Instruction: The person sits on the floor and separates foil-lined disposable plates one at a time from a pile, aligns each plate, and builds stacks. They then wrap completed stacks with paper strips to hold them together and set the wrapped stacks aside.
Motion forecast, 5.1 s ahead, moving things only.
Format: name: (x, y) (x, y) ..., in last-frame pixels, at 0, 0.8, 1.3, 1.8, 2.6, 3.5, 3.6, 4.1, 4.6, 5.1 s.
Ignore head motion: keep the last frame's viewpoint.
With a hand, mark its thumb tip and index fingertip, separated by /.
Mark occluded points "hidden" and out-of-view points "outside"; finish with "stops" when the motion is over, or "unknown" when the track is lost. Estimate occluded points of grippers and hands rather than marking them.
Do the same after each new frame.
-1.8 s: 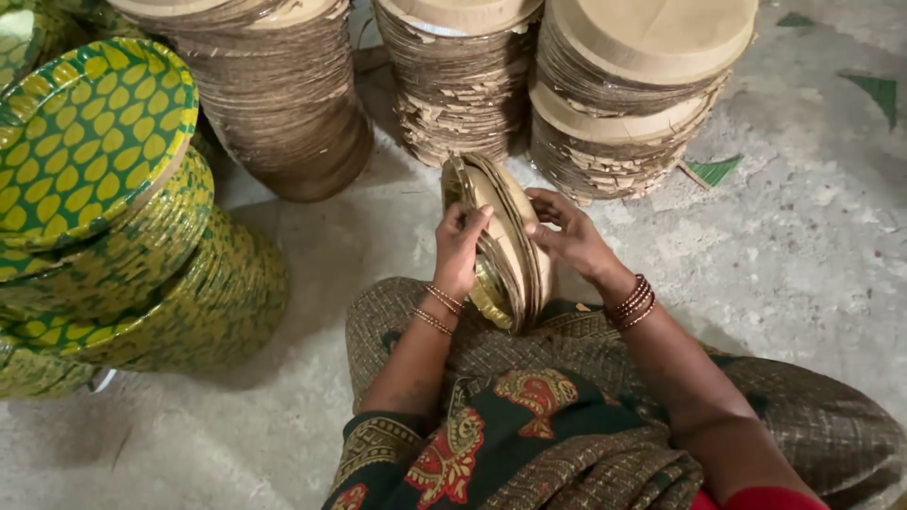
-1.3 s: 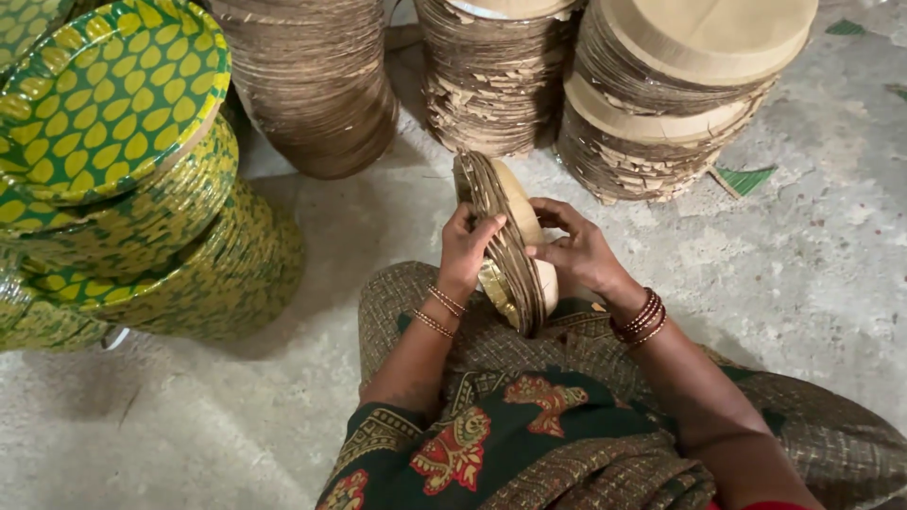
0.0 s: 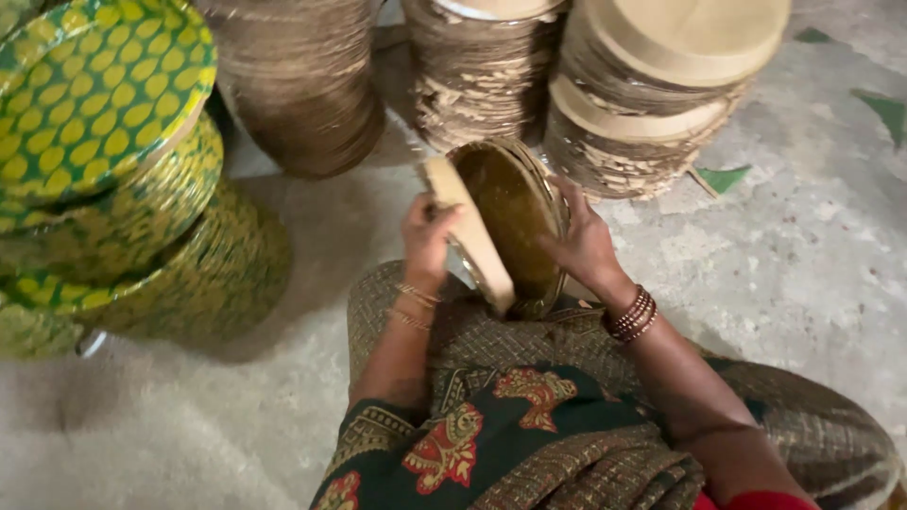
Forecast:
bunch of gold foil plates: (513, 227) (660, 268) (574, 281) (570, 300) (574, 288) (545, 292) (545, 290) (552, 282) (829, 236) (778, 282)
small bunch of gold foil plates: (465, 234) (535, 198) stops
stack of gold foil plates: hidden outside (771, 450) (804, 310) (772, 292) (760, 283) (760, 285) (782, 279) (815, 337) hidden
left hand: (460, 207)/(451, 198) (542, 262)/(544, 250) (514, 273)/(516, 266) (503, 286)/(510, 287) (506, 287)/(507, 286) (486, 283)/(484, 278) (488, 284)/(488, 276) (492, 277)/(495, 275) (670, 214)/(663, 206) (643, 259)/(650, 230)
right hand: (538, 238)/(556, 179) (773, 324)/(808, 284) (824, 450)/(834, 458) (859, 366)/(866, 372) (820, 338)/(875, 339) (665, 275)/(682, 258) (671, 276)/(674, 261) (681, 274)/(687, 246) outside/(860, 249) (820, 319)/(831, 310)

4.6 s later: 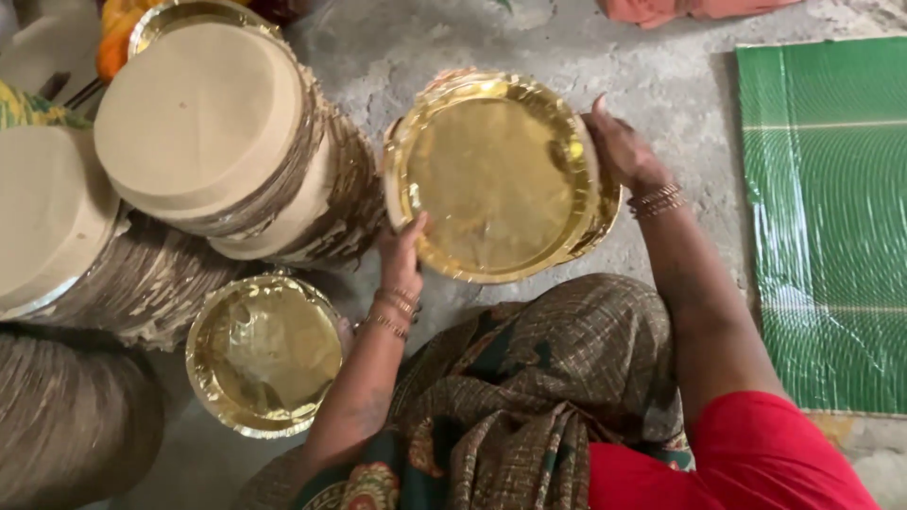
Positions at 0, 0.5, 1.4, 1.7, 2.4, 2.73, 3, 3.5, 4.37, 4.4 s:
bunch of gold foil plates: (492, 176) (534, 198) (532, 204) (534, 202) (531, 213) (526, 138) (442, 42) (375, 143) stops
small bunch of gold foil plates: (266, 354) (266, 354) (266, 354) (266, 354) (266, 354) (266, 354) (266, 354) (240, 408) (243, 340) (234, 343)
left hand: (422, 216)/(418, 210) (463, 238)/(448, 212) (462, 243)/(458, 228) (480, 242)/(472, 232) (466, 253)/(460, 247) (451, 289)/(449, 276) (396, 382)/(395, 367) (288, 410)/(275, 409) (261, 401)/(282, 390) (260, 402)/(287, 389)
right hand: (598, 101)/(560, 124) (608, 169)/(608, 156) (496, 235)/(493, 193) (495, 232)/(496, 190) (591, 198)/(595, 192) (616, 129)/(614, 115) (538, 46)/(549, 34) (416, 244)/(419, 245) (322, 291)/(312, 258) (323, 292)/(310, 262)

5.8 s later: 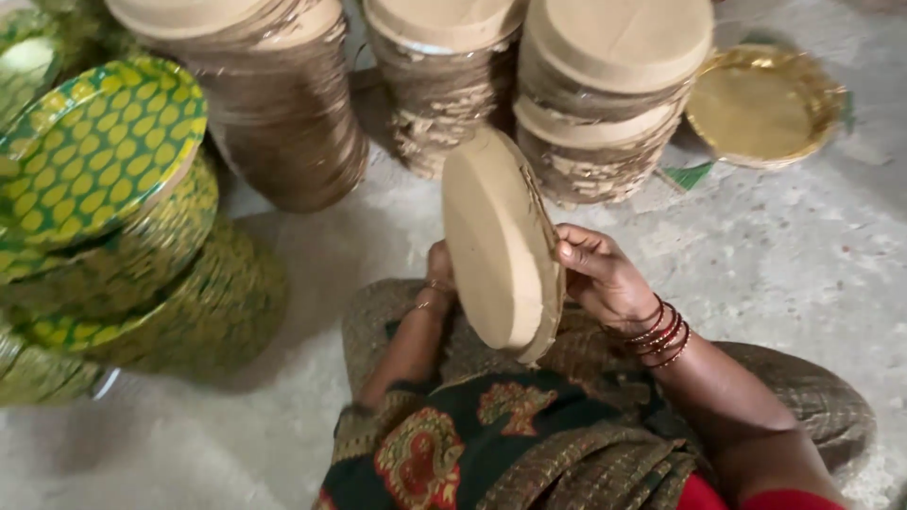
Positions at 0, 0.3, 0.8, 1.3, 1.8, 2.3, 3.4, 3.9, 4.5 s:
small bunch of gold foil plates: (502, 244) (501, 265) (512, 267) (505, 284) (549, 300) (573, 278) (587, 291) stops
thick stack of brown-backed plates: (614, 40) (614, 40) (614, 40) (614, 40) (614, 40) (592, 50) (597, 61) (609, 74) (509, 167)
left hand: (462, 237)/(480, 239) (493, 234)/(518, 227) (504, 233)/(536, 231) (442, 234)/(465, 230) (482, 266)/(494, 249) (525, 286)/(517, 255) (496, 85)/(503, 92) (503, 93)/(509, 92) (428, 216)/(428, 179)
right hand: (564, 247)/(545, 247) (543, 283)/(523, 264) (543, 296)/(541, 253) (567, 321)/(536, 292) (587, 312)/(567, 291) (690, 30)/(677, 52) (672, 69)/(658, 68) (666, 116)/(664, 114) (619, 202)/(621, 202)

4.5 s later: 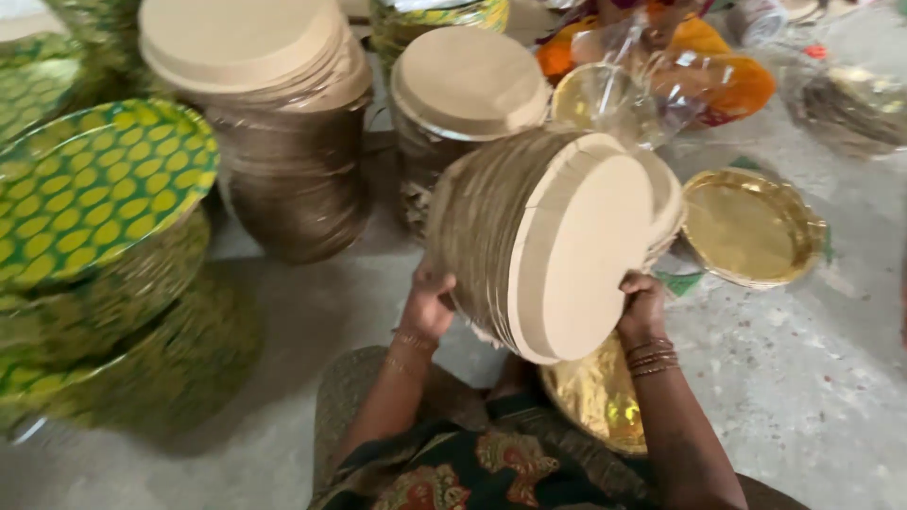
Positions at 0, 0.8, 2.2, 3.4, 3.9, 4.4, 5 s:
thick stack of brown-backed plates: (539, 244) (407, 362) (386, 368) (410, 365) (420, 372) stops
gold foil plate: hidden hidden (445, 311) (472, 276) (617, 269) (595, 364) (588, 381)
thin gold foil plate: hidden hidden hidden hidden (618, 272) (595, 364) (594, 381)
left hand: (453, 278)/(456, 241) (397, 431)/(391, 451) (392, 338)/(398, 314) (384, 338)/(391, 315) (484, 379)/(439, 312) (540, 400)/(507, 320) (570, 449)/(539, 343)
right hand: (632, 288)/(634, 288) (479, 335)/(473, 310) (472, 331)/(461, 303) (509, 298)/(501, 263) (738, 298)/(761, 274) (570, 370)/(572, 343) (555, 397)/(550, 386)

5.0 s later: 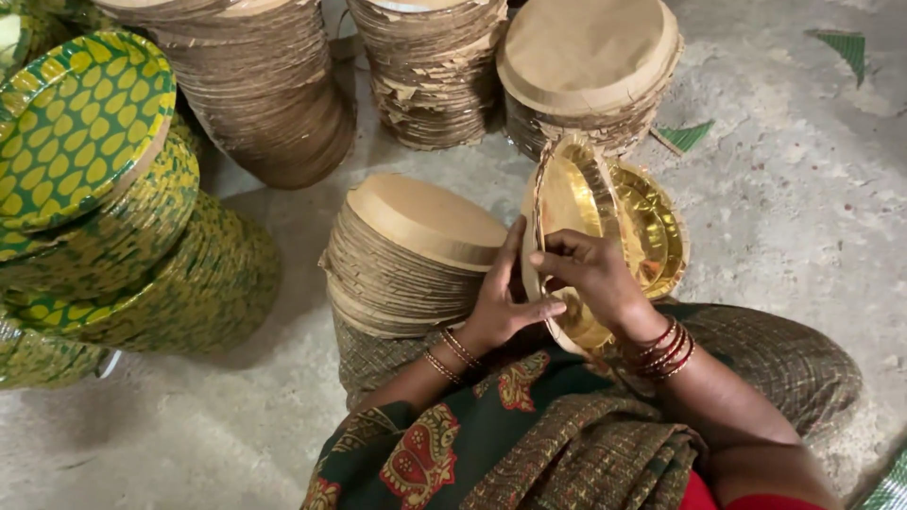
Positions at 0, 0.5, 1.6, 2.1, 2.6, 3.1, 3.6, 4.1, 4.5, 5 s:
gold foil plate: (570, 244) (581, 244) (626, 256) hidden hidden hidden hidden (552, 256) (570, 160) (662, 204)
thin gold foil plate: (578, 244) (588, 244) (627, 253) (741, 252) outside (761, 332) (725, 307) stops
pale plate with grey stripes: hidden hidden hidden (601, 240) (529, 154) (556, 169) (584, 201) (680, 191) (870, 160) hidden
left hand: (559, 308)/(521, 219) (541, 304)/(508, 217) (530, 254)/(524, 198) (515, 207)/(520, 182) (445, 174)/(442, 151) (451, 190)/(457, 171) (477, 206)/(480, 182) (500, 213)/(495, 197) (463, 183)/(457, 167) (538, 189)/(529, 171)
right hand: (538, 262)/(535, 255) (538, 258)/(523, 256) (557, 246)/(549, 247) (773, 317)/(769, 298) outside (772, 393)/(766, 371) (787, 254)/(775, 243) (829, 198)/(843, 199) outside (766, 201)/(757, 187)

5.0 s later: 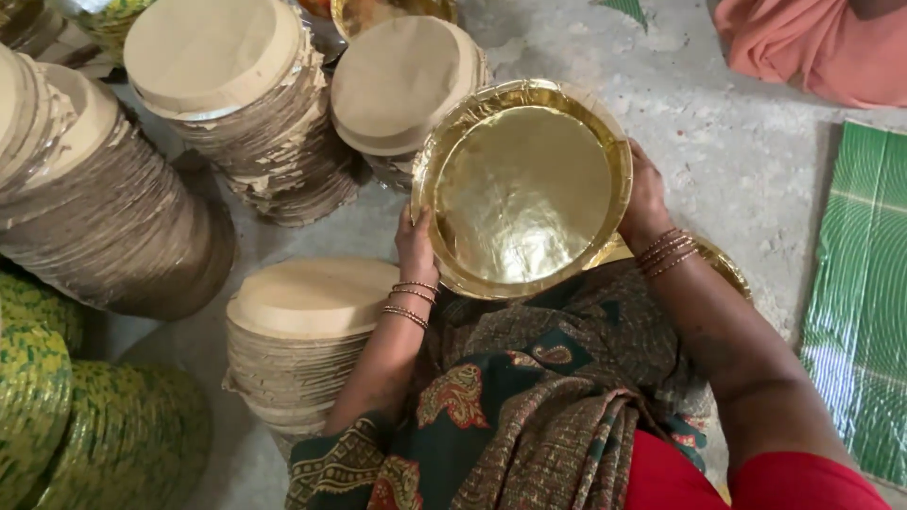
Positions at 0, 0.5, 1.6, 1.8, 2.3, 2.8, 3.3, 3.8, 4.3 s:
small bunch of gold foil plates: hidden hidden (589, 165) (621, 66) (546, 58) stops
thick stack of brown-backed plates: (315, 343) (315, 343) (315, 343) (315, 343) (315, 343) (289, 346) (266, 359) (253, 365) (256, 359)
gold foil plate: (522, 188) (507, 199) (592, 164) (623, 65) (546, 58) stops
left hand: (426, 208)/(414, 194) (433, 214)/(430, 210) (481, 250)/(465, 230) (492, 319)/(491, 297) (420, 394)/(421, 360) (260, 378)/(240, 371) (303, 298)/(279, 277) (301, 293)/(255, 261) (298, 294)/(273, 283)
right hand: (612, 151)/(605, 139) (574, 189)/(579, 188) (664, 146)/(662, 150) (692, 94)/(696, 82) (552, 106)/(568, 93) (379, 282)/(359, 247) (340, 301)/(317, 271) (341, 270)/(322, 255) (333, 277)/(310, 266)

